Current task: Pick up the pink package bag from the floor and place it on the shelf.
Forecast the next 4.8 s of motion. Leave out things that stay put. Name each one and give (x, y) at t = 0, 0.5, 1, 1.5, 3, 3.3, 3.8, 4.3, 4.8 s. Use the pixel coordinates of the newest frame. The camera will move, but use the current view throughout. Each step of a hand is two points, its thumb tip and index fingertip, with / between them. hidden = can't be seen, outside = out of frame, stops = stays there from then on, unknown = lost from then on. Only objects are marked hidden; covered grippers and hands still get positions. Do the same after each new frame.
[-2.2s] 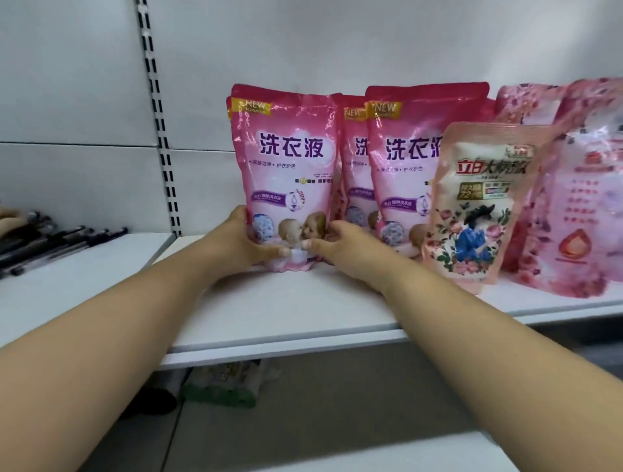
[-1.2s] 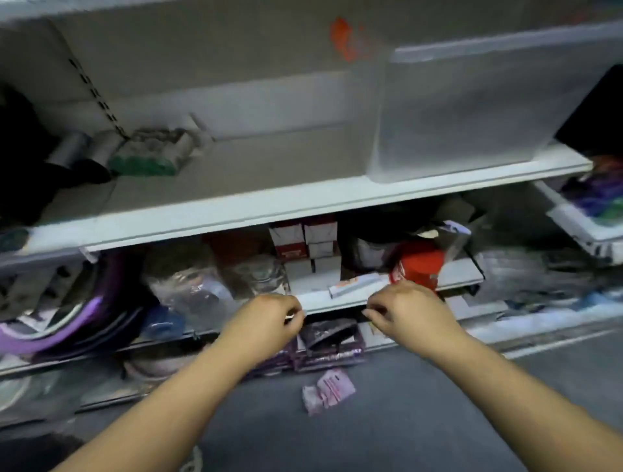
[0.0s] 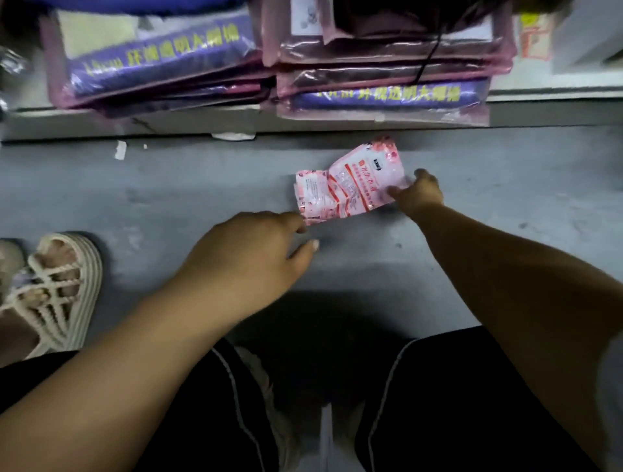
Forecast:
light pink floral detergent pouch: (352, 183) (338, 210) hidden hidden hidden hidden hidden hidden hidden
right hand: (386, 187)/(410, 177) (374, 217)/(375, 217) unknown

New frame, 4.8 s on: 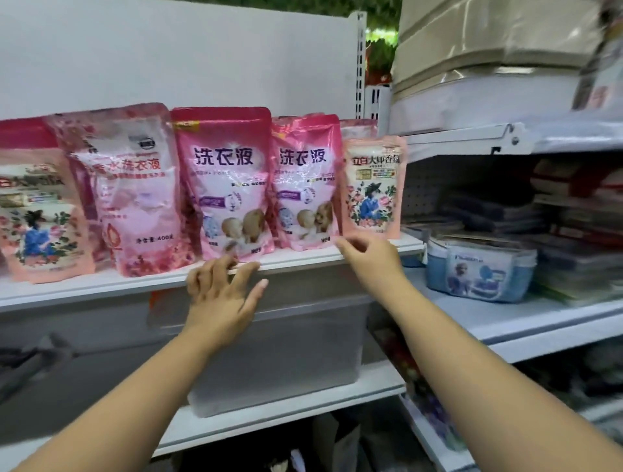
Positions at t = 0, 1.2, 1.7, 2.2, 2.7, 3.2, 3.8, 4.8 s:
small peach detergent pouch: (372, 189) (333, 190) (335, 192) (251, 231) outside outside outside outside
small peach detergent pouch: hidden (368, 185) (377, 183) (380, 199) (49, 328) outside outside outside
left hand: (259, 282)/(254, 268) (352, 192)/(338, 188) (348, 196)/(338, 186) (276, 235)/(247, 216) outside outside outside outside
right hand: (332, 234)/(329, 240) (393, 168)/(397, 167) (377, 186)/(378, 185) (370, 198)/(376, 205) (70, 303)/(73, 302) outside outside outside

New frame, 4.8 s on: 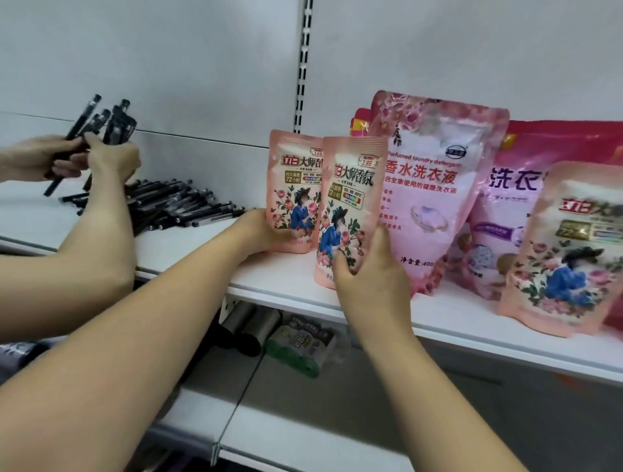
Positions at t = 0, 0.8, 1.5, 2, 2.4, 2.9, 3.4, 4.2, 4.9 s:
small peach detergent pouch: (296, 193) (282, 194) stops
small peach detergent pouch: (349, 209) (324, 205) (330, 209) stops
left hand: (305, 230)/(292, 221) (295, 283)/(270, 286) outside outside outside outside outside outside outside
right hand: (336, 242)/(356, 223) (319, 249)/(324, 254) outside outside outside outside outside outside outside

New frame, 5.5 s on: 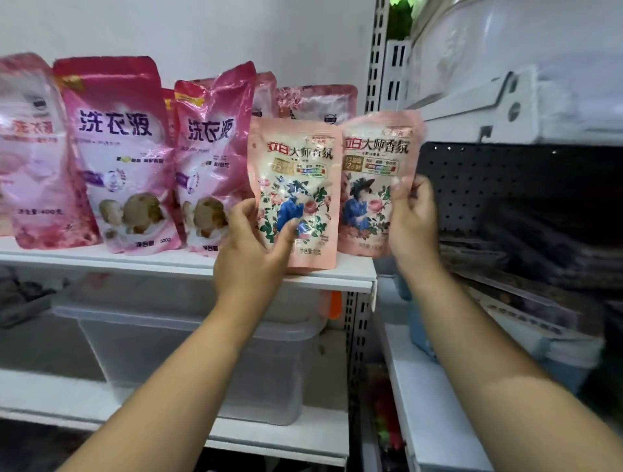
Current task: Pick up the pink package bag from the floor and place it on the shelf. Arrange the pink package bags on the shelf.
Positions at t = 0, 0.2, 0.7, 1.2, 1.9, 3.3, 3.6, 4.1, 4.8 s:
small peach detergent pouch: (295, 193) (293, 197) (183, 290) outside outside outside hidden hidden hidden
small peach detergent pouch: (377, 185) (383, 195) (277, 300) outside outside outside hidden hidden hidden
left hand: (297, 216)/(259, 196) (292, 231)/(261, 215) (135, 326)/(159, 290) outside outside outside outside outside (217, 249)/(235, 240)
right hand: (394, 176)/(392, 181) (396, 182)/(391, 186) (302, 272)/(287, 276) outside outside outside outside outside (270, 242)/(309, 224)

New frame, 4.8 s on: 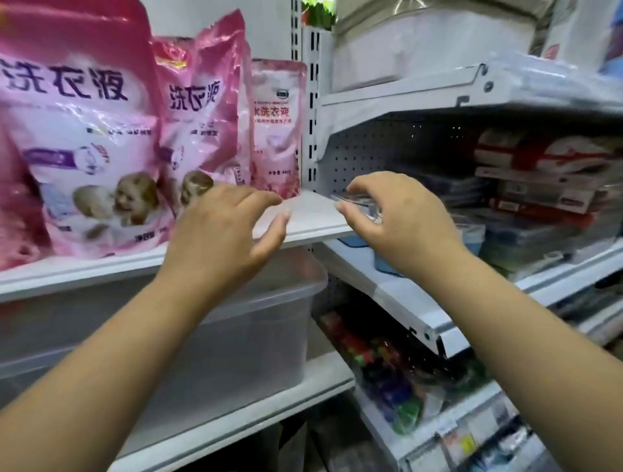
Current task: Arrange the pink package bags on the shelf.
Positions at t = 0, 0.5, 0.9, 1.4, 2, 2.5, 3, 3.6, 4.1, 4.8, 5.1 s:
light pink floral detergent pouch: (276, 129) (276, 129) (277, 130) (277, 129) (282, 128) (253, 113) stops
light pink floral detergent pouch: hidden (240, 126) (240, 126) (240, 126) (240, 126) (246, 128) (303, 144) (289, 132) stops
small peach detergent pouch: hidden hidden (257, 139) (257, 139) (257, 139) (257, 139) (257, 139) (257, 139) (257, 139) (249, 147) (312, 148)
magenta detergent pouch with baby picture: (202, 122) (202, 122) (202, 122) (202, 122) (202, 122) (202, 122) (202, 122) (202, 122) (202, 122) (213, 133) (211, 134)
left hand: (282, 210)/(270, 207) (299, 240)/(274, 244) (326, 186)/(298, 187) (329, 188)/(299, 222) (326, 191)/(297, 225) (313, 205)/(295, 223) (319, 195)/(296, 222) (320, 195)/(296, 222) (322, 181)/(309, 171) (232, 156)/(190, 147) (242, 153)/(192, 133)
right hand: (333, 194)/(343, 179) (314, 211)/(340, 234) (275, 160)/(280, 165) (278, 161)/(276, 159) (281, 146)/(284, 145) (235, 145)/(241, 151) (290, 163)/(299, 153) (292, 169)/(294, 148) (298, 152)/(308, 126) (244, 141)/(243, 148) (309, 149)/(307, 156)

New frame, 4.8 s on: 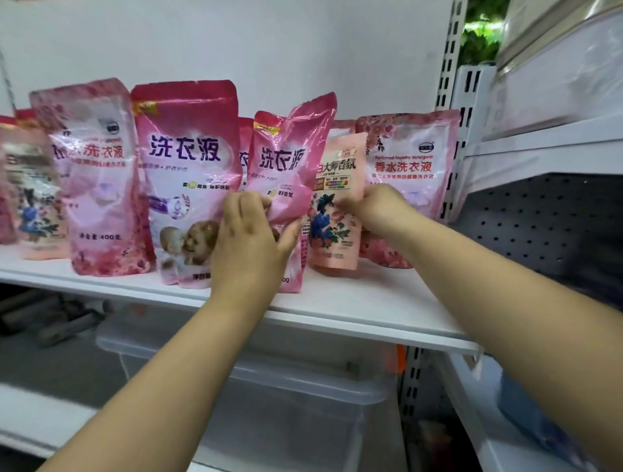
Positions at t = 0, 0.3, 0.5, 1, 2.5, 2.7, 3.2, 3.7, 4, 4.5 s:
small peach detergent pouch: (337, 202) (401, 213) (400, 218) outside (12, 194) outside stops
magenta detergent pouch with baby picture: (284, 190) (291, 189) (291, 192) (291, 192) (291, 193) (303, 195) (296, 195) (254, 200) (178, 193) (179, 189)
magenta detergent pouch with baby picture: (188, 183) (188, 183) (188, 183) (188, 183) (188, 183) (188, 183) (196, 182) (182, 189) (97, 178) (97, 178)
light pink floral detergent pouch: (94, 178) (94, 178) (94, 178) (94, 178) (94, 178) (94, 178) (112, 183) (68, 172) stops
left hand: (298, 213)/(262, 201) (316, 210)/(276, 187) (334, 204)/(308, 208) outside (8, 211)/outside (12, 246)/(7, 171) (221, 243)/(190, 182) (185, 216)/(181, 178) (49, 216)/(107, 178) (179, 230)/(134, 189)
right hand: (334, 196)/(337, 202) (402, 213)/(396, 221) (401, 219)/(396, 225) (118, 260)/(109, 280) (257, 206)/(336, 207) (264, 198)/(328, 211) (285, 207)/(288, 210) (240, 207)/(252, 209) (164, 206)/(182, 202) (161, 188)/(217, 194)

